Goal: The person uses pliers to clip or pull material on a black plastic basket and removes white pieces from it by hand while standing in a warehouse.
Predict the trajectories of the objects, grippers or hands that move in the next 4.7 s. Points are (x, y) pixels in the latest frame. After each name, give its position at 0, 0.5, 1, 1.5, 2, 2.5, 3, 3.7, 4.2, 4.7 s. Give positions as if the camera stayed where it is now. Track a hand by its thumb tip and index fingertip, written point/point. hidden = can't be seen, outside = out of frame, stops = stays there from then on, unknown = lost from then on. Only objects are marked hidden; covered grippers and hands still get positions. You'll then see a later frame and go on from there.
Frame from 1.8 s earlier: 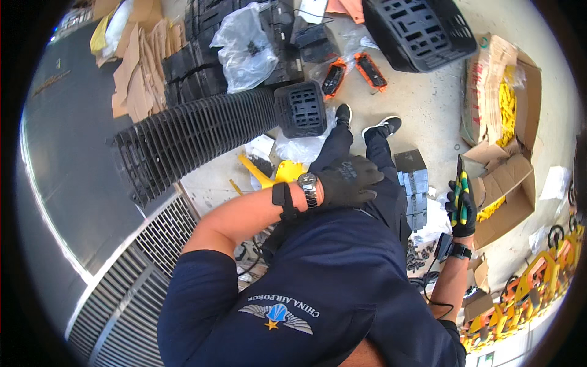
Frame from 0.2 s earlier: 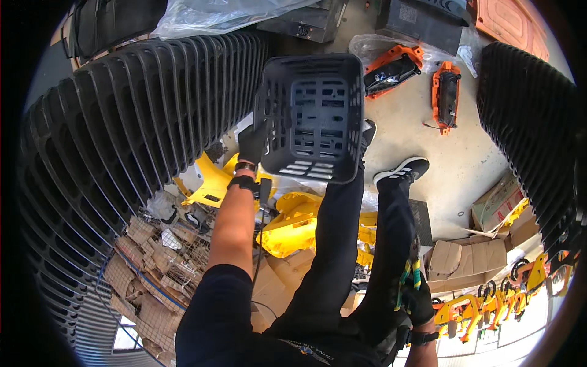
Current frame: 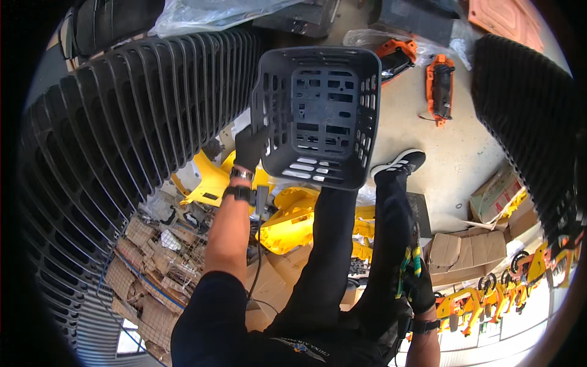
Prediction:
green and yellow pliers: (412, 258) (458, 320) (443, 352) (442, 318) (431, 301) (449, 296) (440, 262) (440, 272) outside outside
black plastic basket: (317, 117) (477, 233) hidden hidden hidden hidden hidden hidden hidden hidden
black plastic basket: hidden (298, 88) (298, 88) (298, 88) (298, 88) (298, 88) (307, 105) (328, 127) (509, 228) (510, 292)
left hand: (271, 127)/(270, 133) (371, 239)/(373, 207) unknown
right hand: (407, 273)/(410, 257) (435, 343)/(442, 324) (429, 362)/(427, 353) (433, 324)/(434, 318) (422, 307)/(422, 303) (440, 307)/(440, 300) (431, 283)/(430, 272) (430, 303)/(430, 285) outside outside

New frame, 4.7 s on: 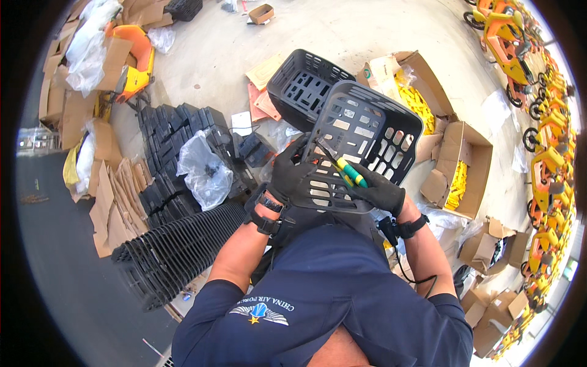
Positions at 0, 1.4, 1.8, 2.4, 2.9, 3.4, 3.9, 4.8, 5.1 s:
green and yellow pliers: (339, 164) (354, 195) (360, 177) (352, 190) (355, 195) (365, 183) (340, 170) (200, 169) (280, 143)
black plastic basket: (363, 147) (376, 178) (363, 175) (360, 176) (360, 173) (350, 169) (306, 175) (299, 186) (282, 146)
left hand: (315, 167)/(312, 139) (319, 184)/(333, 148) (320, 182)/(328, 151) (322, 186)/(328, 158) (325, 184)/(329, 155) (316, 177)/(316, 155) (286, 191)/(281, 182) (271, 198)/(261, 189) (254, 183)/(244, 167)
right hand: (353, 193)/(349, 162) (364, 220)/(350, 198) (376, 197)/(375, 164) (357, 214)/(355, 189) (363, 210)/(355, 190) (383, 195)/(379, 173) (351, 194)/(341, 173) (210, 172)/(206, 171) (296, 165)/(287, 150)

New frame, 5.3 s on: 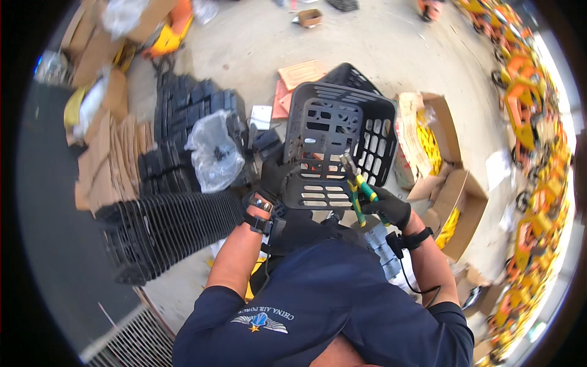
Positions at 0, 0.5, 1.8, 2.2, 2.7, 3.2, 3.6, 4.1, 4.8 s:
green and yellow pliers: (357, 183) (395, 204) (405, 220) (392, 217) (385, 174) (221, 156) (210, 155) (317, 158) (333, 155)
black plastic basket: (338, 146) (419, 200) (418, 213) (406, 202) (353, 178) (309, 191) (300, 188) (295, 136) (357, 152)
left hand: (301, 167)/(300, 148) (378, 197)/(389, 165) (378, 209)/(391, 178) (373, 195)/(378, 178) (330, 184)/(328, 171) (290, 191)/(282, 181) (279, 186)/(272, 178) (266, 163)/(265, 148) (297, 160)/(305, 128)
right hand: (365, 211)/(356, 192) (394, 227)/(391, 202) (412, 238)/(396, 216) (395, 237)/(402, 209) (387, 204)/(378, 167) (232, 159)/(224, 160) (217, 153)/(214, 153) (324, 174)/(319, 159) (342, 178)/(335, 147)

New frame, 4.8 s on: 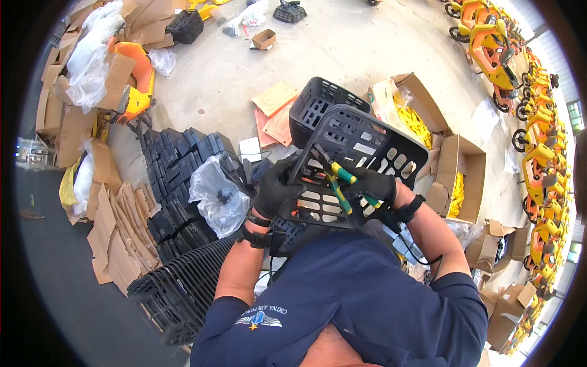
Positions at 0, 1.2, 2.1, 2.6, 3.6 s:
green and yellow pliers: (336, 174) (352, 167) (345, 169) (351, 172) (365, 181)
black plastic basket: (356, 165) (346, 154) (359, 159) (359, 173) (368, 180)
left hand: (305, 189)/(302, 157) (302, 175)/(299, 154) (312, 185)/(305, 152) (311, 194)/(310, 157) (314, 194)/(324, 159)
right hand: (349, 194)/(334, 165) (360, 192)/(347, 173) (364, 194)/(348, 169) (370, 195)/(353, 168) (384, 206)/(370, 180)

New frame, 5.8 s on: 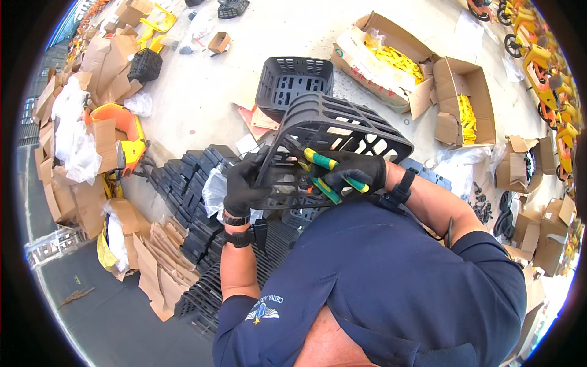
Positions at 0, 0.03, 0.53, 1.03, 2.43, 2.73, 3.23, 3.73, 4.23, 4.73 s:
green and yellow pliers: (315, 165) (315, 165) (317, 153) (312, 149) (299, 146) (305, 150) (315, 142) (310, 139) (312, 135) (317, 131)
black plastic basket: (328, 151) (329, 151) (315, 147) (296, 132) (305, 135) (311, 144) (321, 145) (321, 141) (322, 138) (326, 137)
left hand: (273, 192)/(273, 157) (274, 191)/(273, 158) (272, 180)/(266, 155) (265, 167)/(259, 153) (284, 179)/(280, 169) (283, 181)/(279, 170) (287, 182)/(287, 168) (292, 180)/(288, 170) (288, 177)/(284, 160) (289, 172)/(286, 159)
right hand: (329, 185)/(310, 165) (330, 186)/(310, 166) (327, 173)/(316, 159) (329, 178)/(324, 171) (335, 164)/(306, 147) (341, 167)/(310, 149) (346, 156)/(317, 137) (347, 156)/(316, 135) (345, 148)/(314, 130) (341, 139)/(312, 127)

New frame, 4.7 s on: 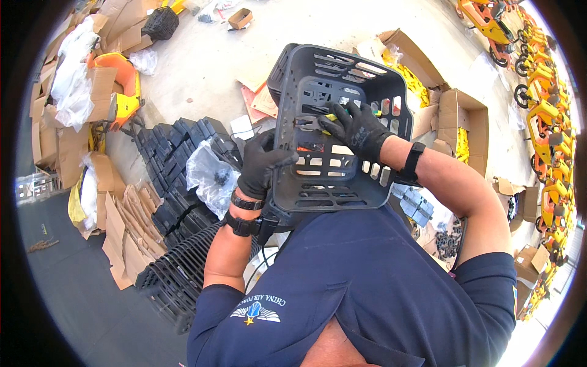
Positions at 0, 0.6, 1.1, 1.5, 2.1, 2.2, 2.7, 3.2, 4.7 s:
green and yellow pliers: (327, 123) (339, 138) (324, 148) hidden hidden hidden hidden (356, 157) (349, 107)
black plastic basket: (339, 129) (332, 129) (317, 123) (337, 119) (336, 119) (338, 118) (342, 121) (328, 122) (293, 115)
left hand: (295, 155)/(293, 142) (282, 154)/(279, 140) (283, 155)/(275, 138) (302, 148)/(301, 139) (296, 140)/(296, 129) (298, 142)/(297, 129) (299, 150)/(300, 132) (302, 145)/(298, 135) (266, 140)/(270, 135)
right hand: (349, 137)/(324, 117) (363, 160)/(337, 124) (341, 155)/(333, 138) (294, 121)/(292, 119) (298, 105)/(292, 109) (296, 110)/(291, 106) (300, 115)/(297, 109) (340, 115)/(339, 114) (354, 122)/(342, 92)

